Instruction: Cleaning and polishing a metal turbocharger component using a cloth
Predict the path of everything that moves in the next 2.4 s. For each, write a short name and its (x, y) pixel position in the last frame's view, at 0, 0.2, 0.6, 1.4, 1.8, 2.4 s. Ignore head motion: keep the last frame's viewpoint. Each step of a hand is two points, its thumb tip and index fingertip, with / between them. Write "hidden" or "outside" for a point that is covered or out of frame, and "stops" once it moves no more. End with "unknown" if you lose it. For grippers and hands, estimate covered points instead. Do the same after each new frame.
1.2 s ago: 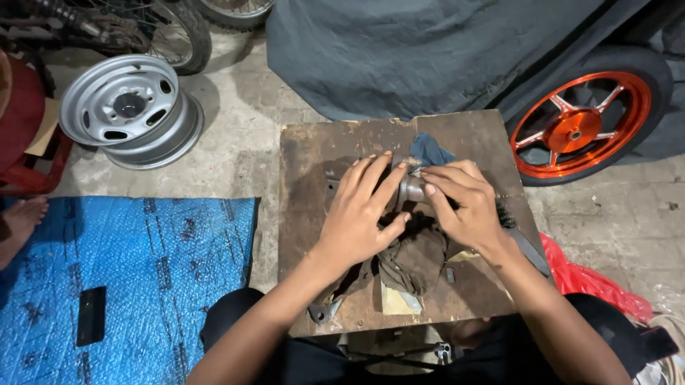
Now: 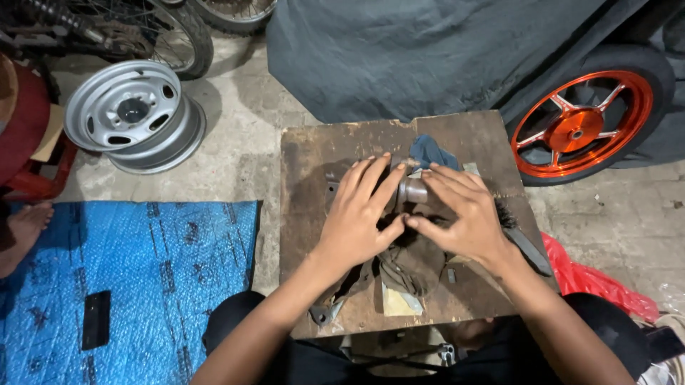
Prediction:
right hand: (407, 221)/(422, 179) (406, 220)/(419, 180) (406, 222)/(417, 186) (409, 212)/(421, 189) (412, 210)/(421, 189) (414, 213)/(418, 194)

